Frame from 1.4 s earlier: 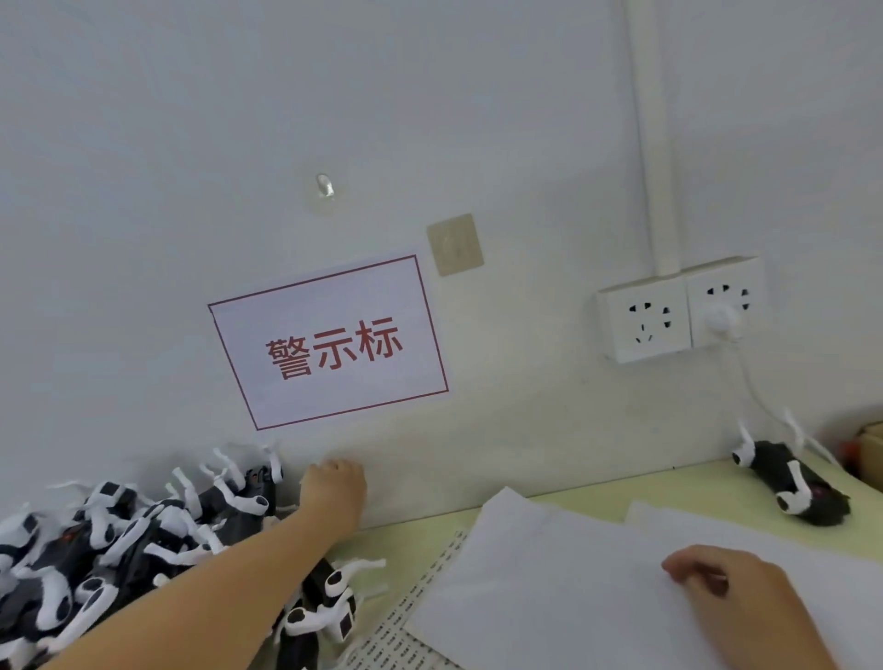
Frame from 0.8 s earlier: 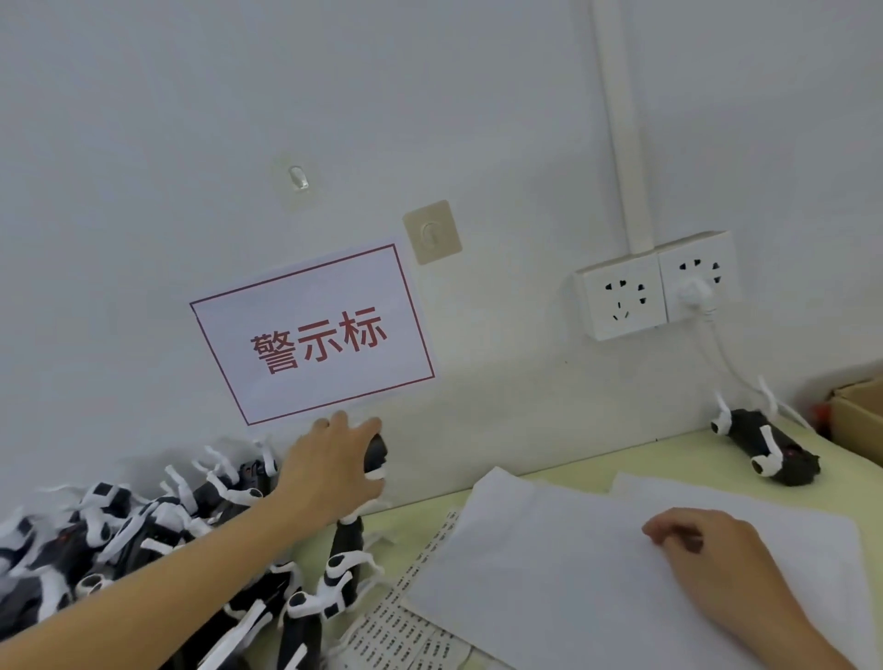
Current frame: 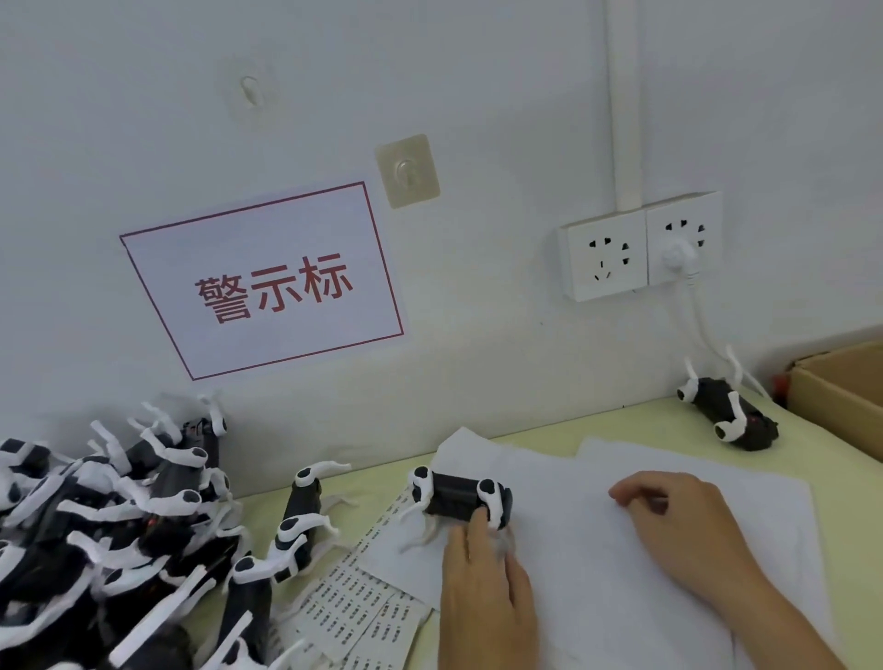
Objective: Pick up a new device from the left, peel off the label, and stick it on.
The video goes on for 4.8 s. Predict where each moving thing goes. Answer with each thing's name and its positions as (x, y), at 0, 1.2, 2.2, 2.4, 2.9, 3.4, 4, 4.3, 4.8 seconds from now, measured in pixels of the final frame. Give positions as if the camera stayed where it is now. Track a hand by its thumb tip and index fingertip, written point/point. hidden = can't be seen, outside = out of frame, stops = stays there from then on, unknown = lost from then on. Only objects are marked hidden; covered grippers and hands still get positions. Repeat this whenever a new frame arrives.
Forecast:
black and white robot dog toy: (461, 497) (437, 538) stops
glossy white label backing sheet: (552, 553) (533, 568) (523, 540) (519, 540) (503, 559) (527, 571) (536, 565) (535, 571) (522, 571)
left hand: (505, 545)/(486, 492) outside/(648, 596) (622, 633)/(624, 615) (623, 630)/(618, 636) (537, 557)/(544, 576) (669, 530)/(682, 526) (680, 546)/(683, 551) (680, 548)/(687, 542) (664, 558)/(669, 567)
right hand: (636, 500)/(607, 504) (675, 478)/(640, 457) (620, 496)/(676, 490) (627, 481)/(645, 462) (627, 522)/(610, 515) (675, 546)/(665, 576) (690, 550)/(675, 556) (688, 542)/(681, 565) (680, 550)/(687, 590)

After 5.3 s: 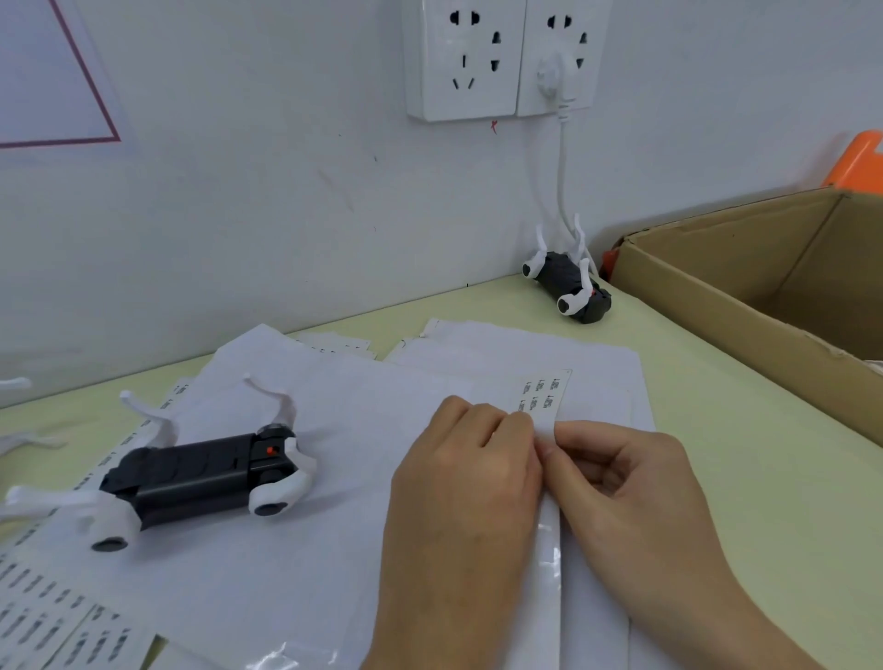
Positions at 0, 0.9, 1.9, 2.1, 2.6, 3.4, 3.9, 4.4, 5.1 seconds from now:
black and white robot dog toy: (200, 478) (200, 478) (200, 478) (200, 478) (200, 478) (200, 478) (200, 478) (200, 478) (226, 510)
glossy white label backing sheet: (328, 508) (338, 508) (334, 510) (331, 510) (329, 502) (348, 543) stops
small white printed label: hidden hidden (521, 421) (515, 417) (432, 381) (527, 390) (551, 417) stops
left hand: (514, 440)/(514, 458) (527, 432)/(528, 442) (538, 425)/(540, 421) (512, 412)/(528, 418) (418, 380)/(422, 369) (500, 415)/(515, 380) (513, 438)/(551, 398) (228, 369)/(246, 280) (238, 462)/(200, 466)
right hand: (532, 440)/(528, 481) (540, 431)/(524, 447) (530, 431)/(516, 459) (528, 437)/(516, 453) (532, 436)/(519, 441) (555, 419)/(541, 419) (560, 417)/(548, 434) (575, 423)/(541, 432) (578, 435)/(544, 434)

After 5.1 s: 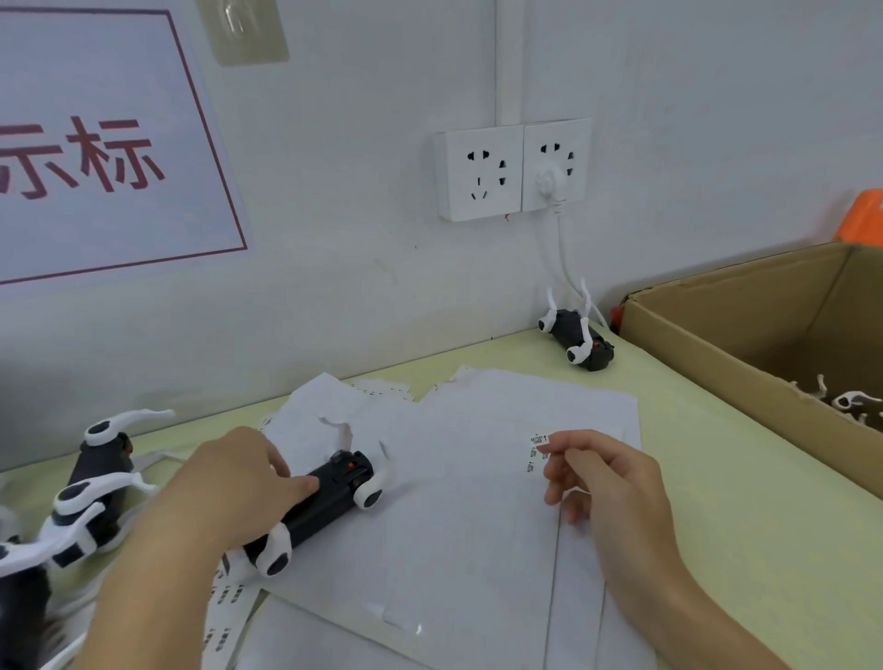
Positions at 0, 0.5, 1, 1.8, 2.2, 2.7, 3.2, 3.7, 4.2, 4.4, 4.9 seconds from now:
black and white robot dog toy: (304, 508) (332, 430) (368, 468) (348, 503) (346, 489) (347, 492) (341, 491) (336, 489) (330, 491) stops
small white printed label: (539, 441) (534, 442) (530, 446) (483, 458) (331, 403) (351, 452) (352, 454) (340, 453) stops
left hand: (314, 472)/(287, 475) (358, 457)/(345, 416) (368, 466)/(376, 428) (348, 498)/(345, 494) (345, 488)/(343, 424) (344, 489)/(342, 422) (349, 481)/(332, 414) (345, 474)/(324, 407) (336, 466)/(319, 408) (334, 465)/(317, 407) (335, 453)/(308, 406)
right hand: (568, 459)/(535, 454) (563, 459)/(529, 456) (562, 464)/(526, 458) (495, 477)/(479, 478) (338, 400)/(330, 408) (342, 444)/(350, 453) (348, 441)/(345, 453) (338, 439)/(335, 454) (334, 436)/(325, 454) stops

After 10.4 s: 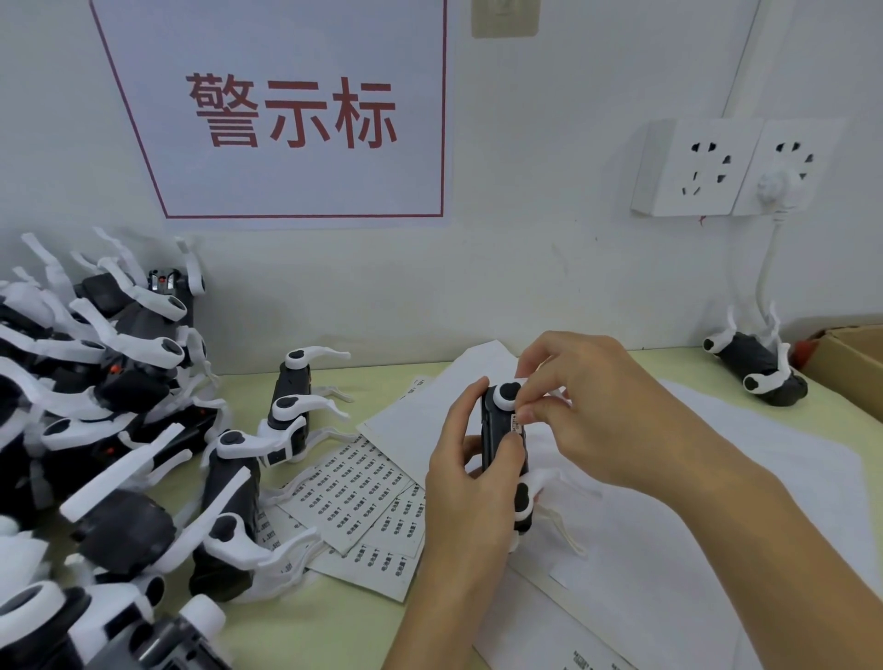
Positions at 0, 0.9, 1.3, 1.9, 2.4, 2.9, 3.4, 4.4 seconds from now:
small white printed label: (517, 424) (516, 423) (513, 424) (511, 425) (505, 421) (489, 417) (499, 414) (510, 419)
left hand: (515, 425)/(501, 373) (516, 421)/(505, 374) (515, 423)/(504, 374) (512, 424)/(504, 372) (510, 418)/(497, 370) (471, 414)/(482, 369) (480, 417)/(487, 362) (497, 425)/(496, 360)
right hand: (519, 398)/(505, 417) (516, 402)/(507, 421) (515, 395)/(512, 410) (509, 394)/(514, 407) (525, 387)/(530, 401) (563, 410)/(462, 404) (503, 396)/(500, 346) (506, 414)/(490, 394)

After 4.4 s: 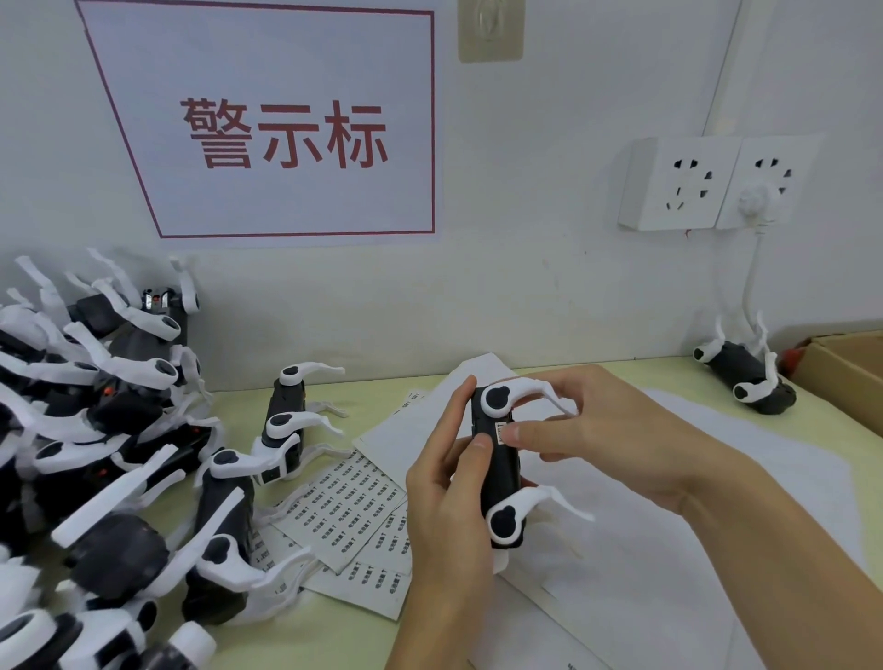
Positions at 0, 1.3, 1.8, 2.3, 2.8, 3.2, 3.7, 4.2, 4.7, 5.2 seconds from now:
black and white robot dog toy: (499, 467) (507, 470) (512, 482) (519, 469) (523, 462) (524, 462) stops
small white printed label: (502, 434) (507, 437) (509, 449) (528, 436) (538, 430) stops
left hand: (489, 440)/(487, 375) (497, 442)/(498, 385) (507, 440)/(503, 397) (495, 447)/(502, 385) (515, 434)/(507, 430) (520, 437)/(510, 427) (521, 439)/(509, 425) (516, 438)/(508, 422) (515, 432)/(510, 422) (497, 437)/(522, 426)
right hand: (498, 429)/(482, 409) (509, 423)/(497, 422) (509, 436)/(494, 431) (527, 429)/(508, 419) (534, 422)/(507, 410) (545, 426)/(505, 401) (532, 429)/(499, 404) (541, 433)/(501, 401) (551, 434)/(515, 393) (586, 375)/(542, 370)

